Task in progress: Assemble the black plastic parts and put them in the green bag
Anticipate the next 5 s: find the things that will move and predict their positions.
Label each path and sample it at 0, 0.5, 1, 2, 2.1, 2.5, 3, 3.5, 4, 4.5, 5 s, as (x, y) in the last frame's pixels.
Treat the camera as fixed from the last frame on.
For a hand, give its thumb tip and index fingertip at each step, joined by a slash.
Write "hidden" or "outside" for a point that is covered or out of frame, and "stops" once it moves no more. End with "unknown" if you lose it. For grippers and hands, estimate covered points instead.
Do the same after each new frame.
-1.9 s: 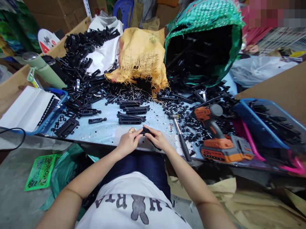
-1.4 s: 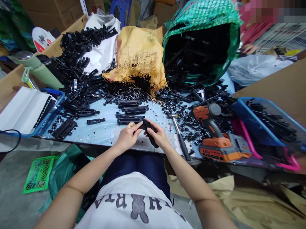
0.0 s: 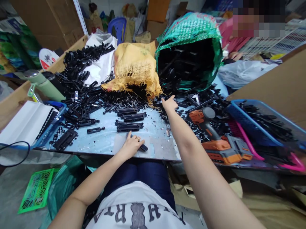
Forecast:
black plastic hinged bracket: (140, 145) (132, 139) (131, 144) (133, 142) (133, 142) (133, 142) (133, 142) (134, 143) (133, 143) (138, 143) (136, 144)
long black plastic strip: (165, 99) (162, 116) (149, 151) (150, 147) (150, 147) (152, 146) (152, 146) (152, 146) (152, 146) (151, 146) (149, 145)
left hand: (138, 144)/(145, 143) (133, 139)/(137, 136) (146, 156)/(141, 141) (142, 127)/(140, 123) (132, 109)/(131, 108) (127, 104)/(127, 103) (119, 127)/(120, 126) (122, 139)/(124, 140) (118, 142)/(125, 138) (138, 152)/(137, 139) (144, 149)/(142, 140)
right hand: (163, 99)/(175, 96) (163, 121)/(162, 114) (149, 152)/(153, 149) (151, 149)/(153, 145) (152, 150)/(152, 145) (158, 122)/(159, 121) (156, 125)/(155, 123) (148, 140)/(148, 139) (145, 145)/(140, 141) (147, 151)/(145, 139) (147, 148)/(144, 139)

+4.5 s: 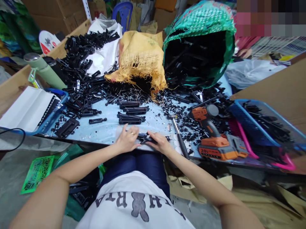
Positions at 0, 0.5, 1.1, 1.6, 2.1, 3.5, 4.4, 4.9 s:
black plastic hinged bracket: (139, 136) (137, 137) (147, 158) (141, 142) (124, 124) (126, 127) stops
short black plastic arm: (98, 120) (98, 120) (98, 120) (98, 120) (98, 120) (98, 117) (102, 124) (138, 130)
black plastic bracket body: hidden hidden hidden hidden (143, 92) (177, 118) (157, 115) (157, 121)
left hand: (139, 144)/(138, 132) (144, 142)/(143, 134) (141, 150)/(134, 150) (140, 154)/(140, 134) (128, 132)/(130, 125) (104, 117)/(100, 111) (106, 125)/(102, 122) (137, 134)/(141, 127)
right hand: (147, 144)/(146, 132) (148, 142)/(145, 132) (155, 166)/(159, 155) (136, 123)/(137, 115) (142, 95)/(144, 90) (180, 125)/(186, 116) (154, 115)/(159, 114) (157, 125)/(157, 115)

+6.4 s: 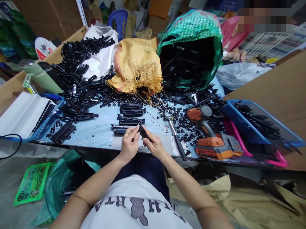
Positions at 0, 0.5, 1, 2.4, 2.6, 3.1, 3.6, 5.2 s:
short black plastic arm: (139, 129) (139, 129) (138, 131) hidden hidden (139, 146) (139, 148) (136, 147)
black plastic bracket body: (144, 134) (143, 138) (149, 141) (142, 136) (141, 141) (146, 143) (144, 142) (139, 137)
left hand: (138, 134)/(140, 125) (136, 131)/(140, 125) (139, 133)/(139, 130) (136, 133)/(138, 128) (133, 141)/(134, 135) (137, 139)/(138, 138) (136, 141)/(133, 141) (137, 139)/(139, 136)
right hand: (143, 139)/(142, 127) (142, 135)/(139, 127) (143, 135)/(139, 129) (139, 139)/(140, 129) (139, 148)/(138, 136) (147, 148)/(146, 141) (146, 148)/(144, 141) unknown

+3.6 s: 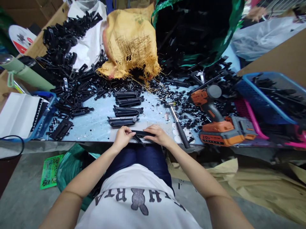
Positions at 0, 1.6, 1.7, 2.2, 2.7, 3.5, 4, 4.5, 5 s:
black plastic bracket body: (142, 133) (137, 128) (136, 130) (133, 132) (129, 133) (140, 130) (138, 130) stops
long black plastic strip: hidden hidden (175, 88) (151, 140) (148, 137) (159, 137) stops
left hand: (134, 132)/(131, 133) (134, 131)/(136, 127) (133, 131)/(135, 129) (147, 140)/(145, 131) (145, 142)/(141, 132) (133, 118)/(133, 114) (126, 129)/(128, 124) (126, 129)/(130, 126) (125, 132)/(130, 129)

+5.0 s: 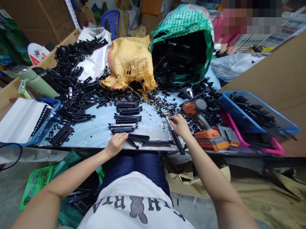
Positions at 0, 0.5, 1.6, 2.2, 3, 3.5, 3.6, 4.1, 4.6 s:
black plastic bracket body: (138, 137) (138, 136) (132, 138) (130, 136) (148, 151) (149, 168) (126, 136) (119, 139) (119, 139)
orange and gray cordless drill: (202, 120) (202, 120) (202, 120) (202, 120) (202, 120) (202, 120) (202, 120) (202, 118) (200, 109)
left hand: (126, 137)/(130, 134) (148, 146)/(148, 135) (132, 144)/(130, 145) (132, 142)/(129, 145) (145, 146)/(139, 145) (139, 180)/(144, 152) (134, 148)/(131, 135) (138, 109)/(131, 103) (137, 114)/(130, 106)
right hand: (168, 121)/(166, 120) (150, 134)/(149, 136) (129, 142)/(124, 133) (129, 137)/(124, 130) (155, 153)/(163, 151) (144, 143)/(140, 135) (165, 129)/(167, 124) (188, 114)/(190, 117) (182, 111)/(181, 105)

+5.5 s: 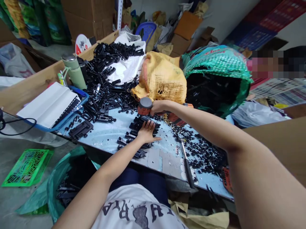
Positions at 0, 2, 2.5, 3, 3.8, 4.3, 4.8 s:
orange and gray cordless drill: hidden (140, 138) (177, 121) (181, 120) (178, 136) (177, 148) (172, 157)
left hand: (161, 138)/(155, 124) (157, 147)/(152, 134) (153, 136)/(147, 124) (149, 128)/(149, 121) (151, 152)/(146, 136) (143, 159)/(145, 142) (143, 157)/(145, 144)

